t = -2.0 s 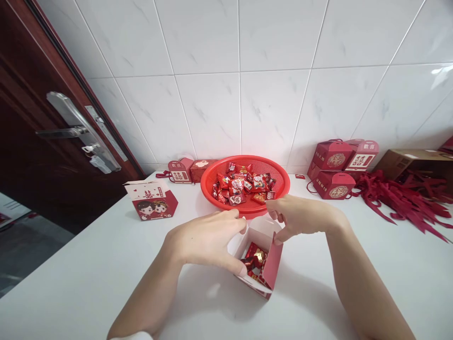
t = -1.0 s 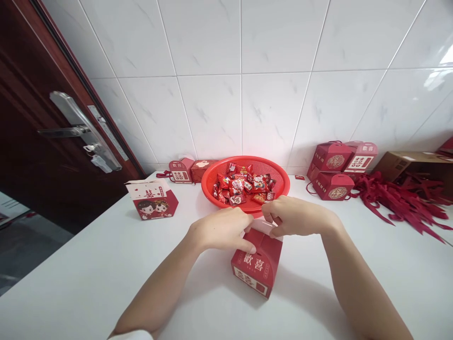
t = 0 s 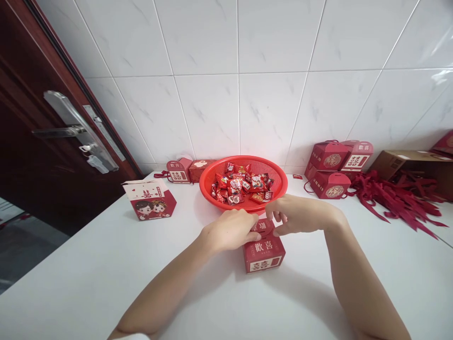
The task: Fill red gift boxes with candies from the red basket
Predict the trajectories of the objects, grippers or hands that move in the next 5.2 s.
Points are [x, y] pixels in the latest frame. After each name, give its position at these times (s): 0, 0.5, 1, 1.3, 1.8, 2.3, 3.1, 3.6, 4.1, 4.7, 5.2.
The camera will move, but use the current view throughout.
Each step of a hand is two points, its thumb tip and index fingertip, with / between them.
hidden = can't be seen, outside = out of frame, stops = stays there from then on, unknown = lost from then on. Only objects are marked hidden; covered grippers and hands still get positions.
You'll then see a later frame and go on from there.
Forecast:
red gift box with white lettering: [263, 248] [265, 247] [266, 247] [269, 246] [271, 240] [359, 185] [343, 159] [341, 158] [346, 162] stops
left hand: [260, 238]/[250, 238] [259, 230]/[253, 237] [257, 261]/[254, 238] [267, 266]/[258, 236] [275, 264]/[261, 238] [264, 209]/[258, 208] [264, 206]/[258, 211] [263, 206]/[258, 211] [262, 206]/[258, 212] [251, 200]/[250, 201] [181, 164]/[185, 159]
right hand: [277, 236]/[273, 225] [276, 228]/[269, 231] [270, 230]/[265, 234] [267, 232]/[269, 231] [266, 240]/[273, 231] [340, 185]/[349, 180] [327, 159]/[340, 155] [328, 155]/[338, 155] unknown

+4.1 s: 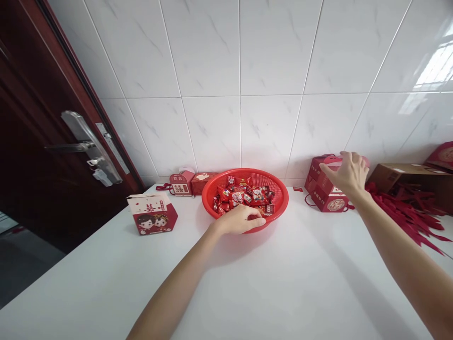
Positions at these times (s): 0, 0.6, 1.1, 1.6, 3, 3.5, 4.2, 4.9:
red gift box with cord handles: [181, 183] [181, 183] [181, 185] [180, 180] [261, 267] [262, 266] [259, 272] [253, 266]
left hand: [265, 220]/[261, 226] [254, 214]/[253, 215] [185, 177]/[189, 173] [183, 170]/[184, 171] [257, 234]/[252, 247] [258, 238]/[243, 251] [244, 297]/[256, 249] [242, 276]/[244, 244]

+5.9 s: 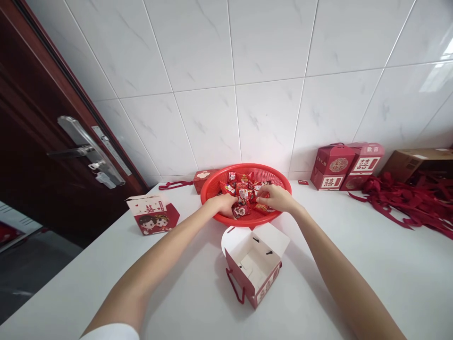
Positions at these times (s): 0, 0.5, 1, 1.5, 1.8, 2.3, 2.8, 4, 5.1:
left hand: [236, 222]/[238, 209] [243, 201]/[248, 188] [240, 204]/[250, 182] [246, 208]/[248, 201] [243, 220]/[247, 216] [251, 222]/[256, 221] [252, 218]/[250, 220] [252, 209]/[251, 212] [250, 188]/[249, 194]
right hand: [257, 200]/[258, 200] [258, 197]/[257, 193] [256, 189]/[264, 192] [265, 182]/[268, 182] [263, 183]/[264, 184] stops

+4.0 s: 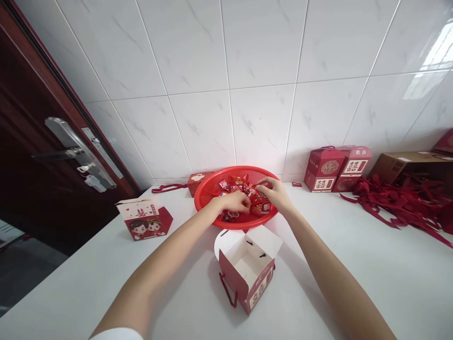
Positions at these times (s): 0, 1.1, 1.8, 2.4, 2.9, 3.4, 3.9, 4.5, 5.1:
left hand: [246, 212]/[245, 215] [244, 190]/[243, 197] [226, 209]/[225, 211] [228, 228]/[231, 212] [226, 222]/[228, 218] [224, 222]/[234, 216] [239, 204]/[244, 191] [246, 188]/[244, 179] [254, 190]/[252, 188]
right hand: [257, 186]/[257, 187] [257, 186]/[257, 186] [257, 187]/[257, 187] [256, 187]/[256, 187] [260, 180]/[261, 183] [266, 177]/[268, 177] [268, 175]/[268, 175] [262, 181]/[265, 180] [251, 186]/[253, 181]

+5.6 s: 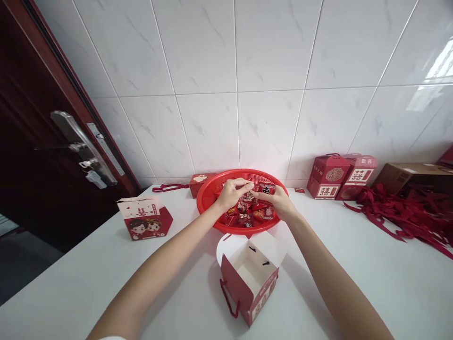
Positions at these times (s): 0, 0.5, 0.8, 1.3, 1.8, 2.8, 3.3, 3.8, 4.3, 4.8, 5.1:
left hand: [256, 186]/[255, 193] [251, 198]/[251, 198] [234, 211]/[232, 210] [241, 202]/[246, 201] [238, 213]/[236, 206] [243, 194]/[240, 195] [245, 201]/[248, 200] [260, 219]/[261, 211] unknown
right hand: [253, 194]/[251, 186] [262, 184]/[263, 184] [262, 184]/[263, 183] [265, 180]/[265, 180] [264, 181]/[264, 181] [264, 182]/[263, 182] [265, 181]/[265, 181] [266, 180]/[268, 181] stops

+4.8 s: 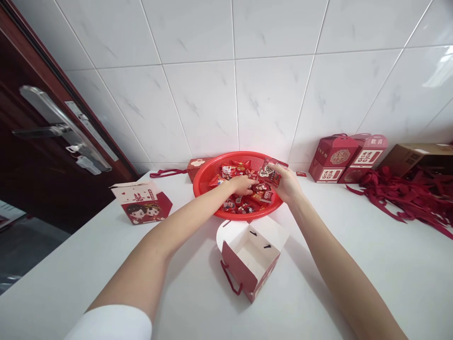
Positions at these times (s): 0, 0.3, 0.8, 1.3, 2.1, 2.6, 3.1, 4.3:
left hand: [251, 192]/[258, 183] [250, 197]/[258, 190] [246, 191]/[257, 187] [244, 183]/[252, 184] [250, 188]/[259, 188] [256, 170]/[261, 166] [256, 191]/[261, 191] [260, 172]/[250, 168]
right hand: [267, 164]/[269, 164] [267, 164]/[270, 164] [267, 163]/[268, 164] [268, 162]/[269, 163] [275, 160]/[279, 162] [273, 160]/[276, 162] stops

